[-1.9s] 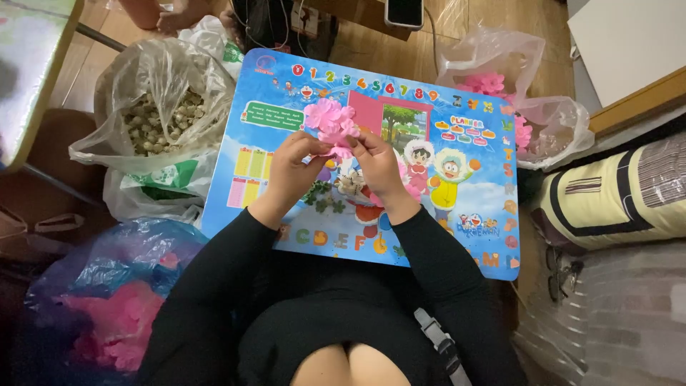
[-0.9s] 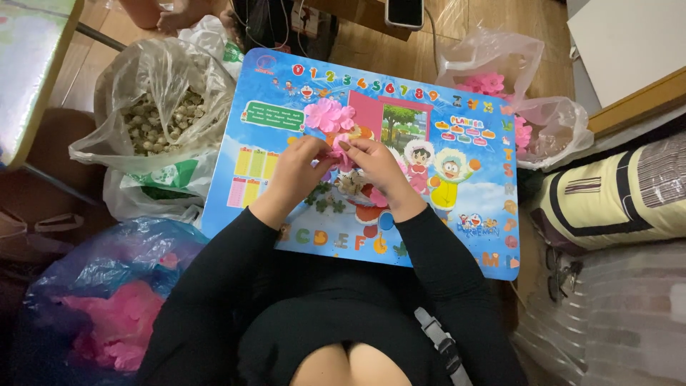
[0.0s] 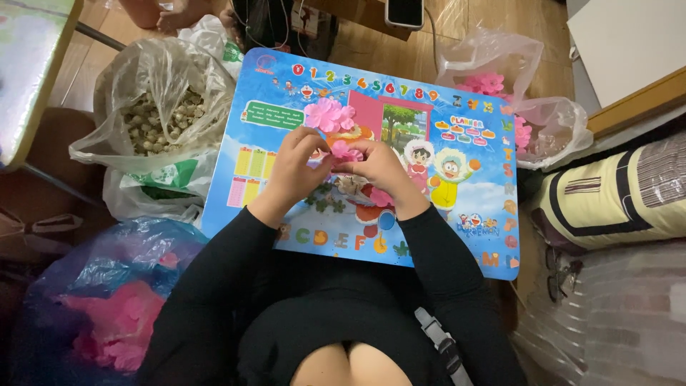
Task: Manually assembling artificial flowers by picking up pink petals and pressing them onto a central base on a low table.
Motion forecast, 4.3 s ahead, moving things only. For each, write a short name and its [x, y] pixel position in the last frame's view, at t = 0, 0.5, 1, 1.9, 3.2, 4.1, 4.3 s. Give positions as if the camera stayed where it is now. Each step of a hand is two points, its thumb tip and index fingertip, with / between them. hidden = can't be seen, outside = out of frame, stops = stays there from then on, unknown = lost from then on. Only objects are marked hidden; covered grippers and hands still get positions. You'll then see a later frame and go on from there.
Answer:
pink artificial flower: [345, 152] [359, 141] [393, 124] [339, 180] [343, 187] [338, 162] [339, 163]
left hand: [333, 155]/[328, 151] [328, 150]/[329, 151] [336, 209]/[339, 197] [330, 153]/[328, 145] [334, 188]/[336, 180] [331, 165]/[331, 149] [332, 168]/[331, 152]
right hand: [337, 172]/[339, 155] [348, 148]/[354, 140] [381, 130]/[392, 120] [337, 186]/[335, 176] [341, 193]/[350, 152] [344, 175]/[358, 156] [341, 176]/[353, 159]

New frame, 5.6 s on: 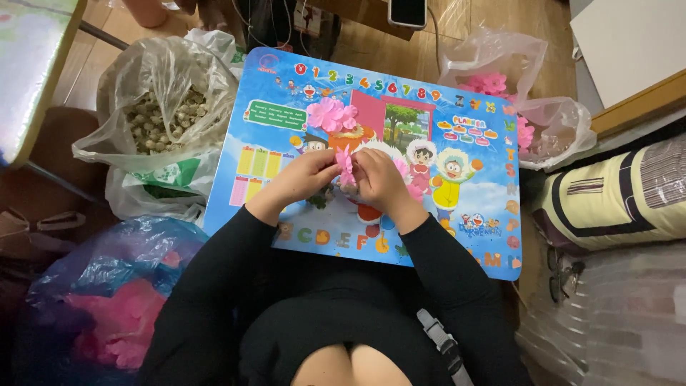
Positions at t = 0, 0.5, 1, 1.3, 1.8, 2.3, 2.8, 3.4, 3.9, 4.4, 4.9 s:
left hand: [341, 166]/[335, 176] [344, 167]/[341, 154] [343, 173]/[340, 174] [343, 175]/[338, 170] [346, 172]/[339, 182] [342, 178]/[338, 172] [341, 182]/[334, 191] [341, 176]/[338, 169] [342, 178]/[342, 183] [341, 172]/[334, 169] [342, 171]/[341, 186]
right hand: [350, 162]/[353, 171] [364, 159]/[355, 161] [351, 164]/[353, 174] [361, 169]/[348, 175] [352, 160]/[352, 173] [351, 156]/[351, 169] [346, 173]/[354, 182] [355, 159]/[346, 172] stops

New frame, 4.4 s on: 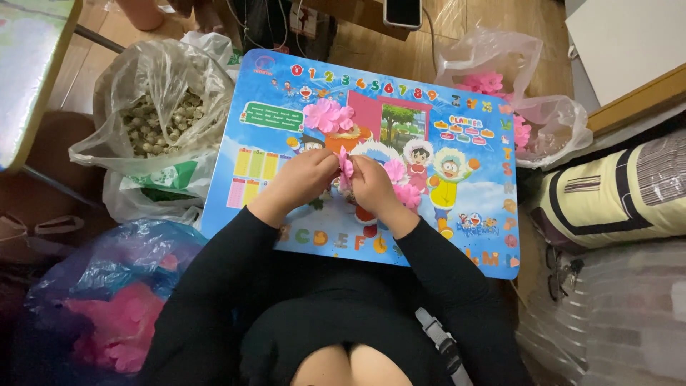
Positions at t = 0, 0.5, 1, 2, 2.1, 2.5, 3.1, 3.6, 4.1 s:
left hand: [340, 172]/[333, 170] [340, 171]/[340, 186] [340, 173]/[335, 169] [341, 179]/[339, 175] [339, 172]/[338, 165] [335, 156]/[334, 161] [344, 172]/[337, 170] [340, 165]/[337, 165] [345, 176]/[335, 173]

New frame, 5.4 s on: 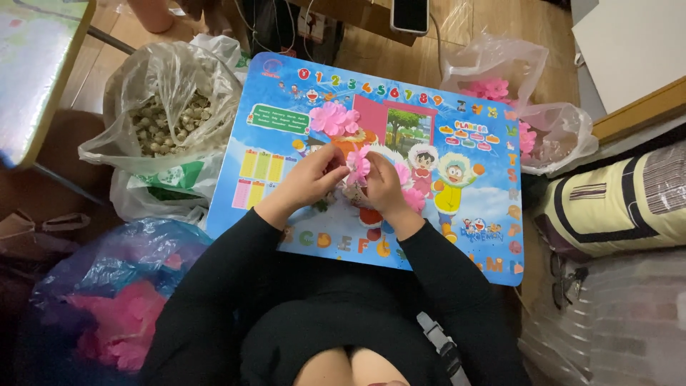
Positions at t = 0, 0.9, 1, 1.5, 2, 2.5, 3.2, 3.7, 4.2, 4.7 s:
pink artificial flower: [357, 166] [344, 154] [344, 155] [342, 154] [465, 114] [530, 137] stops
small pink petal piece: [402, 173] [402, 173] [402, 173] [402, 173] [402, 173] [402, 173] [398, 172] [372, 155] [357, 157] [354, 161]
left hand: [350, 171]/[342, 165] [340, 156]/[326, 115] [341, 156]/[327, 116] [338, 153]/[326, 116] [331, 148]/[314, 115] [334, 150]/[320, 119] [346, 176]/[350, 168] [343, 163]/[339, 152] [348, 171]/[346, 164] [344, 170]/[344, 166]
right hand: [373, 159]/[359, 169] [372, 145]/[364, 145] [374, 145]/[362, 145] [360, 155]/[358, 144] [483, 124]/[488, 117] [510, 127]/[542, 134] [405, 173]/[407, 154] [371, 159]/[377, 141] [358, 155]/[360, 150] [353, 158]/[353, 156]

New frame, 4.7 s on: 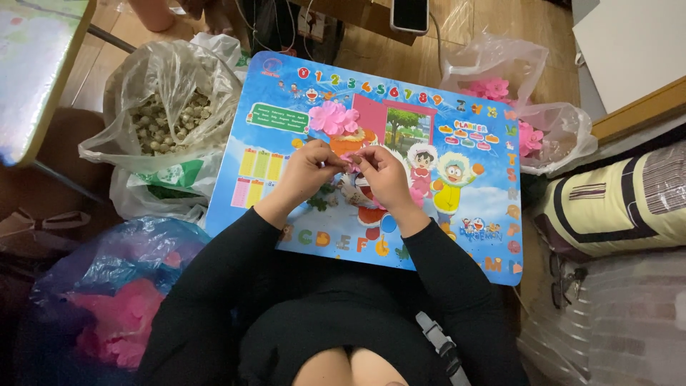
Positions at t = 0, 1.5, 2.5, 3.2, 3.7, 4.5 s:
small pink petal piece: [353, 161] [336, 156] hidden hidden hidden hidden
left hand: [343, 170]/[343, 165] [330, 161]/[333, 150] [326, 171]/[327, 159] stops
right hand: [352, 158]/[352, 156] [344, 173]/[341, 153] [342, 207]/[338, 167] [346, 208]/[344, 167] [346, 206]/[343, 164] [334, 124]/[345, 111]

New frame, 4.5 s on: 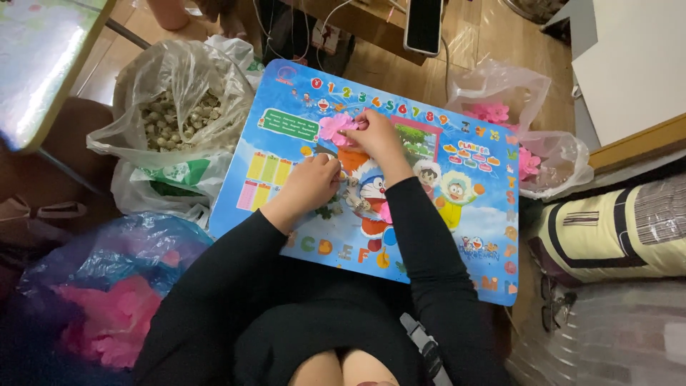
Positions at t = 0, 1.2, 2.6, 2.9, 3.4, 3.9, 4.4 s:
large pink petal layers: [339, 128] [363, 143] [366, 138] [366, 138] [363, 137] [366, 156] [372, 152]
small pink petal piece: hidden [358, 170] [352, 172] [353, 169] [329, 140] [337, 148] [355, 171]
left hand: [335, 181]/[333, 173] [348, 177]/[346, 172] [347, 179]/[353, 159] [346, 172]/[345, 161] [332, 145]/[324, 134] [333, 150]/[332, 139] [347, 173]/[348, 162]
right hand: [343, 135]/[355, 124] [369, 163]/[366, 161] [369, 164]/[355, 156] [385, 153]/[364, 144] [367, 173]/[365, 140] [366, 167]/[381, 152] [371, 161]/[378, 153]

